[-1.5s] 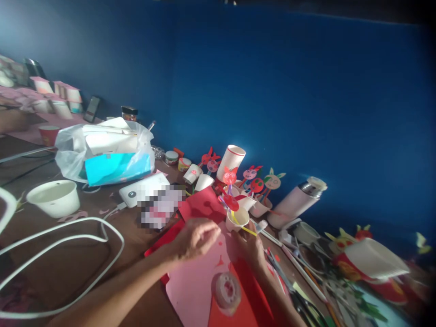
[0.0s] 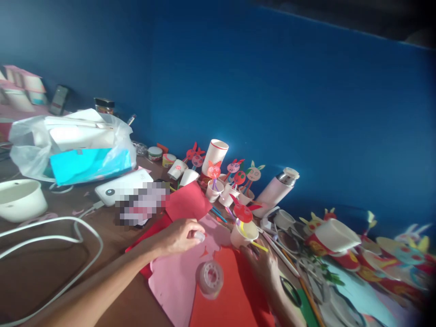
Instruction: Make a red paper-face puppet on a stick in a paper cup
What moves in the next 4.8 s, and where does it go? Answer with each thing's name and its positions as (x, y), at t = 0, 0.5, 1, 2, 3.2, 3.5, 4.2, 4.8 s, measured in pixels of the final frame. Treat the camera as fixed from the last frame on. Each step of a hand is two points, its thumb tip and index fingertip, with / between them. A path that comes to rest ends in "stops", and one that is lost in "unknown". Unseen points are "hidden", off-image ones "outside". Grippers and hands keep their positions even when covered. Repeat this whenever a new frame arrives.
clear tape roll: (211, 278) (211, 278) (211, 278) (207, 247) (209, 254) (206, 250) hidden hidden
large orange-red paper sheet: (232, 295) (232, 295) (232, 295) (226, 315) outside stops
small red paper piece: hidden hidden hidden hidden (250, 264) (250, 264) (269, 266) (219, 244)
left hand: (198, 239)/(206, 236) (204, 245)/(205, 240) (215, 253)/(218, 250) (218, 246)/(217, 244) (213, 258)/(218, 259) (214, 257)/(217, 257) (215, 262)/(221, 265) (222, 249)/(216, 250)
right hand: (244, 247)/(246, 242) (261, 272)/(261, 259) (234, 288)/(232, 274) outside/(233, 303) (260, 294)/(255, 293) (255, 265)/(249, 259) (279, 262)/(276, 257) (248, 255)/(243, 252)

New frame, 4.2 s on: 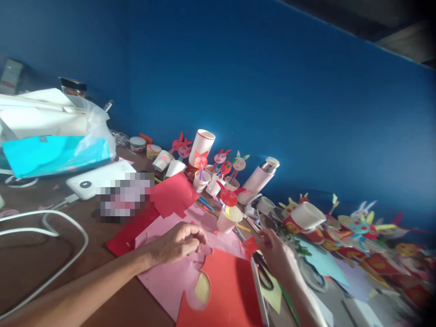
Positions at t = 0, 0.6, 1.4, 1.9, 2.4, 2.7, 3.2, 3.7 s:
small red paper piece: (250, 245) (203, 228) (204, 221) (192, 223) (191, 220) (194, 220) (191, 221) (190, 216)
black-handled scissors: (259, 261) (259, 261) (257, 258) (273, 255) (285, 264) (226, 250) (208, 250) (202, 251)
left hand: (200, 245)/(206, 248) (207, 233)/(201, 234) (205, 227)/(204, 225) (198, 229)/(195, 236) (196, 225)/(194, 236) (196, 225)/(196, 236) (195, 225)/(189, 233) (193, 222)/(189, 233)
right hand: (259, 241)/(257, 237) (231, 237)/(226, 235) (265, 269)/(260, 253) (285, 267)/(277, 249) (286, 286)/(279, 253) (217, 263)/(218, 242) (205, 263)/(197, 241) (201, 266)/(193, 246)

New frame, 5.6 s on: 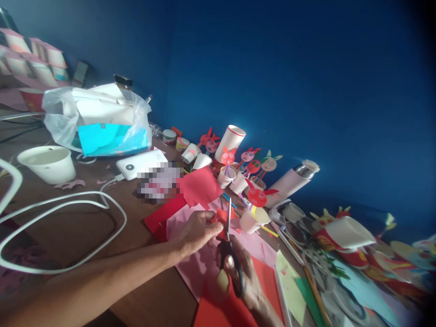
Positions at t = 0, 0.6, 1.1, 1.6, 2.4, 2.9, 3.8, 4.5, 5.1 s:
right hand: (227, 259)/(217, 248) (229, 261)/(218, 255) (230, 261)/(218, 249) (229, 263)/(218, 245) (228, 266)/(218, 248) (229, 255)/(222, 238) (230, 255)/(220, 240) (230, 254)/(220, 242) (229, 257)/(217, 243)

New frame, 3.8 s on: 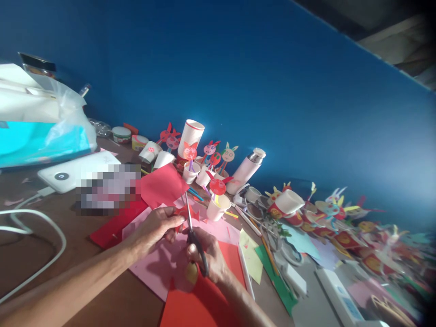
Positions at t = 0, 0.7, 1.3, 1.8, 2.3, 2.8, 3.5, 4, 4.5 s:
small red paper piece: (184, 213) (184, 214) (181, 215) (182, 218) (181, 219) (180, 219) (179, 218) (177, 221) (178, 221)
left hand: (186, 218)/(184, 222) (185, 215)/(181, 222) (183, 217)/(178, 225) (182, 220)/(182, 226) (181, 221)/(180, 228) (181, 221)/(179, 228) (180, 222)/(178, 228) (179, 224)/(174, 229) (177, 228)/(176, 232)
right hand: (189, 248)/(183, 236) (190, 247)/(183, 238) (188, 250)/(180, 240) (189, 249)/(179, 237) (188, 250)/(180, 238) (189, 250)/(181, 240) (190, 253)/(183, 242) (189, 256)/(185, 250) (187, 258)/(184, 248)

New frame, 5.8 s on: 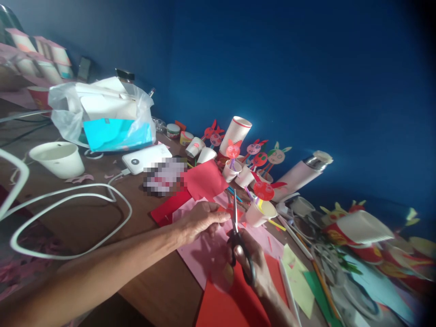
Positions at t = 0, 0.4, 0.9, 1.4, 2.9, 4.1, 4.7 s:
small red paper piece: (228, 214) (224, 213) (222, 212) (221, 212) (220, 208) stops
left hand: (230, 216)/(223, 221) (224, 217)/(221, 222) stops
right hand: (235, 247)/(230, 241) (231, 251)/(226, 242) (231, 252)/(225, 241) (234, 254)/(230, 232) (233, 253)/(231, 228) stops

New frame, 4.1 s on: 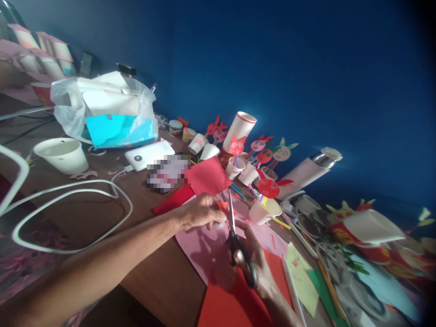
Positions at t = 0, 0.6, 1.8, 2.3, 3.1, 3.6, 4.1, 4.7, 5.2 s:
right hand: (236, 252)/(233, 225) (236, 250)/(236, 224) (235, 251)/(236, 224) (234, 258)/(230, 228) (238, 250)/(237, 224) (233, 254)/(232, 222) (236, 253)/(239, 217) stops

